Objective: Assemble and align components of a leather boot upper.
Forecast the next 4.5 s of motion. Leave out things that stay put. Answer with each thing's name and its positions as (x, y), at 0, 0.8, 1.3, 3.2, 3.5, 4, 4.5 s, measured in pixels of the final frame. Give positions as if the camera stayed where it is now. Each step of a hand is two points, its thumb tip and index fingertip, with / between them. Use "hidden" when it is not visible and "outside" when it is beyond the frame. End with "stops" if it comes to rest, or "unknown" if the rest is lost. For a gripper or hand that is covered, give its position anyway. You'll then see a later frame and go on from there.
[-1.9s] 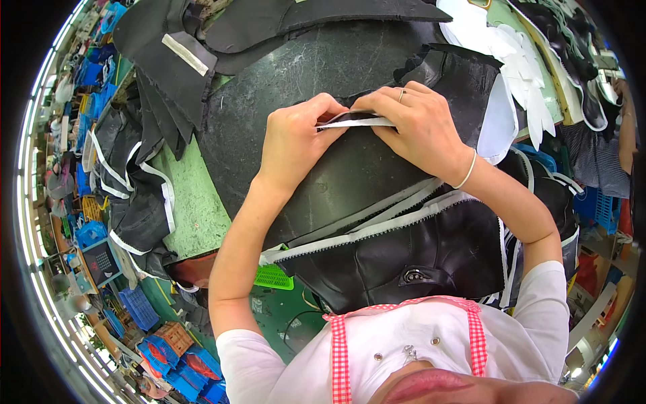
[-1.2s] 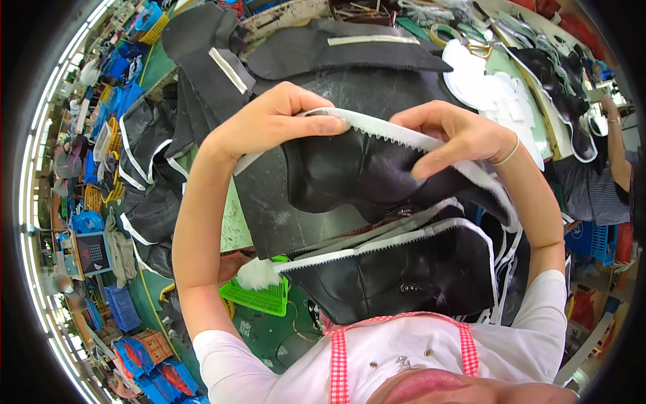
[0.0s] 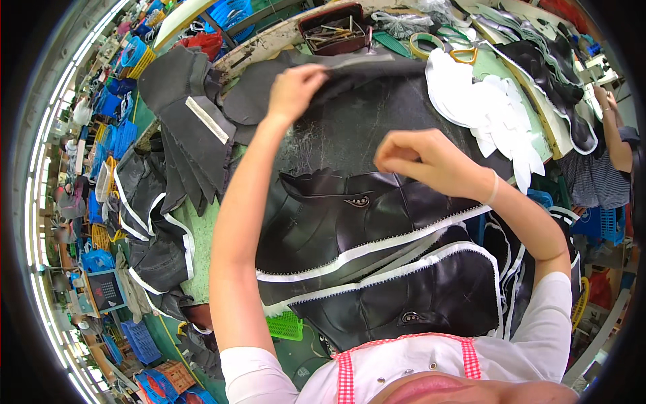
black leather boot upper with white trim: (353, 217) (353, 217) (361, 239) (375, 277) (379, 274) (369, 276) (368, 292)
dark fur boot lining: (333, 79) (163, 114) (237, 171) (343, 153) (335, 154) (338, 159) (344, 178)
left hand: (325, 79)/(321, 69) (110, 76)/(108, 63) (310, 219)/(305, 210) (279, 223)/(287, 198) (280, 221)/(292, 197) (291, 230)/(285, 221) (261, 252)/(250, 250)
right hand: (389, 165)/(388, 164) (354, 102)/(343, 91) (332, 218)/(328, 206) (331, 215)/(340, 189) (333, 208)/(340, 185) (329, 221)/(362, 197) (353, 253)/(391, 235)

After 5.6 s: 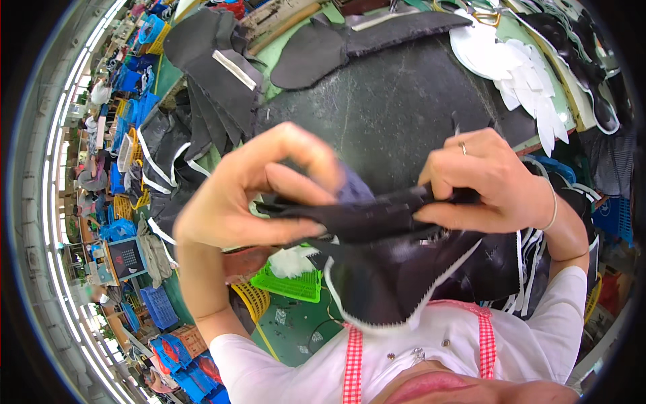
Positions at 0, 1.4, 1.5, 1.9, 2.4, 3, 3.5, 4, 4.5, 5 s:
black leather boot upper with white trim: (389, 258) (398, 248) (398, 251) (405, 230) (408, 219) (375, 1) (348, 143) (359, 155) (356, 128) (370, 133)
dark fur boot lining: (351, 190) (370, 180) (369, 181) (398, 178) (417, 152) (390, 120) (375, 104) (377, 148) (376, 154) (369, 167)
left hand: (319, 239)/(318, 198) (368, 224)/(355, 207) (367, 231)/(358, 211) (396, 219)/(373, 200) (411, 187)/(398, 172) outside (276, 153)/(289, 150) (376, 156)/(362, 106) (362, 134)/(344, 84) (366, 140)/(354, 123)
right hand: (428, 218)/(452, 193) (448, 194)/(465, 174) (445, 196)/(464, 178) (469, 170)/(485, 160) (446, 169)/(480, 157) (455, 80)/(411, 24) (398, 137)/(399, 122) (469, 83)/(463, 83) (442, 138)/(452, 105) (436, 160)/(436, 132)

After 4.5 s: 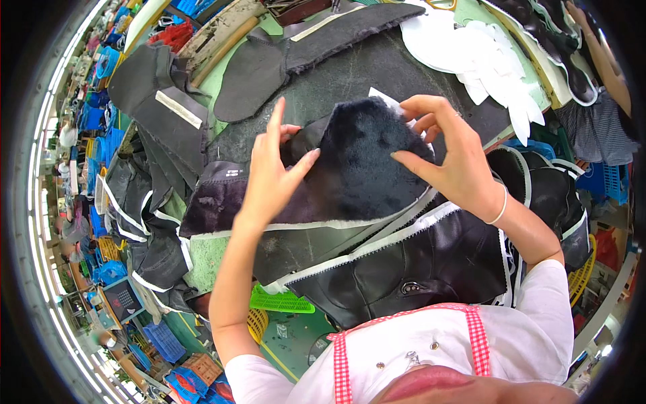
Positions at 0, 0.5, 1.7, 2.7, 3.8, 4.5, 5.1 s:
black leather boot upper with white trim: (313, 146) (330, 145) (300, 202) (405, 261) (408, 267) stops
black leather boot upper with white trim: (126, 192) (126, 192) (126, 192) (126, 192) (126, 192) (126, 192) (127, 179)
dark fur boot lining: (333, 182) (329, 194) (310, 191) hidden hidden hidden hidden
white crescent toe stiffener: hidden hidden hidden hidden (426, 27) (475, 7) (431, 18)
left hand: (317, 157)/(289, 106) (322, 163)/(306, 146) (296, 242)/(318, 214) (373, 255)/(358, 255) (412, 69)/(407, 36) (170, 131)/(167, 109) (107, 186)/(106, 182)
right hand: (403, 153)/(410, 115) (400, 175)/(397, 142) (385, 215)/(354, 156) (411, 232)/(417, 200) (432, 56)/(436, 50) (470, 31)/(458, 26) (485, 52)/(473, 38)

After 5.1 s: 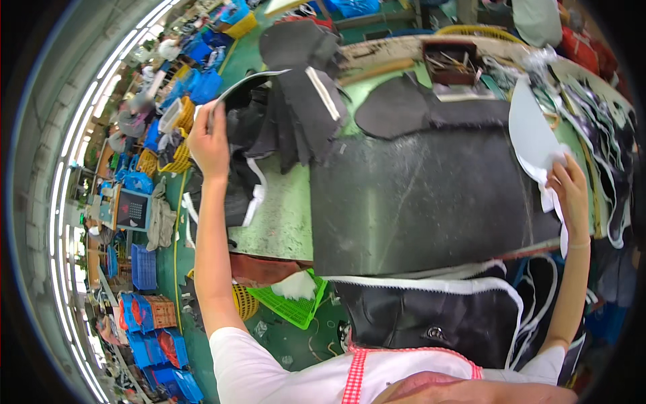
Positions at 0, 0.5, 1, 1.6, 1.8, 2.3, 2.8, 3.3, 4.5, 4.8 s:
black leather boot upper with white trim: (242, 116) (364, 181) (361, 169) (361, 169) (361, 169) (361, 169) (361, 169) (460, 214) (465, 190) (465, 190)
white crescent toe stiffener: (532, 126) (438, 186) (408, 217) (441, 202) (433, 210) stops
white notched heel stiffener: hidden hidden hidden hidden (568, 211) (569, 216) (588, 189) (492, 169) (443, 207) (439, 217)
left hand: (221, 109)/(220, 105) (355, 186)/(380, 198) (380, 227)/(370, 230) (431, 241)/(436, 217) (513, 234)/(527, 215) (540, 239)/(557, 214) (409, 197)/(430, 197) (427, 248)/(447, 209) (414, 195)/(408, 207) (415, 210)/(405, 222)
right hand: (558, 166)/(553, 152) (466, 182)/(464, 191) (428, 195)/(433, 192) (542, 188)/(539, 183) (573, 190)/(574, 185) (583, 219)/(580, 215) (589, 228)/(586, 215) (520, 183)/(512, 175) (473, 205)/(477, 218) (467, 211)/(477, 223)

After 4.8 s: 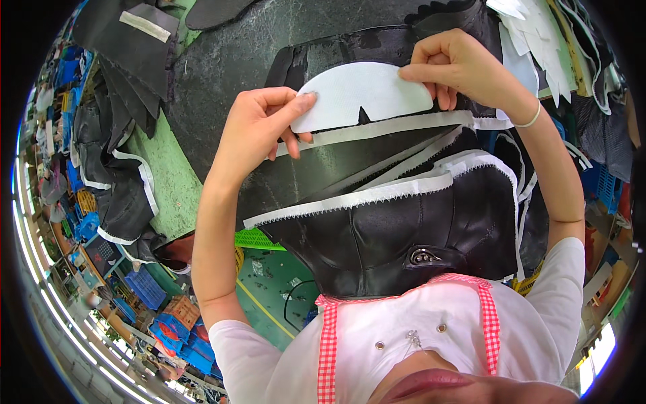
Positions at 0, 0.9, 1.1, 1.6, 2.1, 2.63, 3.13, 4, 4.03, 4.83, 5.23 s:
black leather boot upper with white trim: (378, 50) (359, 182) (339, 147) outside (369, 122) (337, 127) (378, 123) (364, 134) (364, 132) (480, 212) (471, 226)
dark fur boot lining: (217, 10) (217, 10) (217, 10) (217, 10) (217, 10) outside outside outside outside (225, 217) (215, 239)
white crescent toe stiffener: (520, 66) (453, 48) (407, 38) hidden hidden hidden (228, 73) (277, 49) (279, 48) hidden hidden
left hand: (318, 97)/(313, 117) (347, 198)/(344, 176) (293, 153)/(306, 108) (137, 38)/outside (386, 81)/(381, 67) outside (312, 118)/(318, 86) outside outside (271, 46)/outside (225, 87)/(307, 9)
right hand: (404, 73)/(427, 87) (410, 182)/(378, 170) (422, 169)/(367, 131) unknown

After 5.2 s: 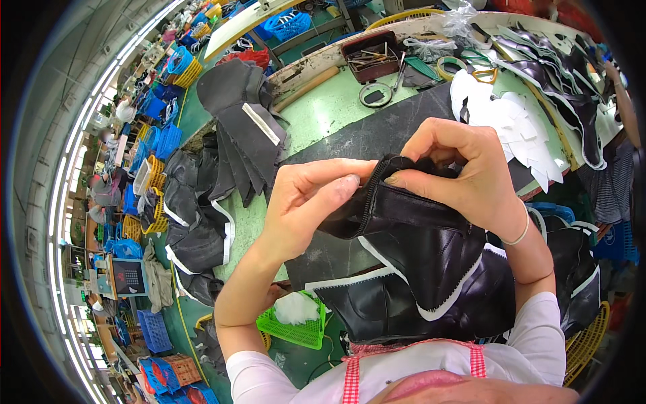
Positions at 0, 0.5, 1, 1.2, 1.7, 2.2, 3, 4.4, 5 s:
black leather boot upper with white trim: (424, 232) (411, 232) (419, 251) (422, 256) (401, 260) (422, 263) (401, 268) (421, 290) (440, 274)
dark fur boot lining: (348, 217) (467, 129) (456, 149) (448, 147) (464, 162) (463, 177) (355, 217) (420, 243) (444, 223)
left hand: (353, 185)/(376, 166) (362, 191)/(361, 178) (335, 207)/(328, 203) (356, 220)/(350, 206) (357, 234)/(344, 222) (379, 245)/(367, 212) (344, 268)/(341, 247) (392, 278)/(383, 265) (404, 261)/(407, 247)
right hand: (399, 178)/(410, 167) (406, 194)/(437, 183) (421, 222)/(444, 215) (415, 227)/(441, 219) (440, 243)/(460, 229) (434, 244)/(454, 224) (463, 255)/(486, 235) (456, 257)/(471, 234) (466, 229)/(478, 219)

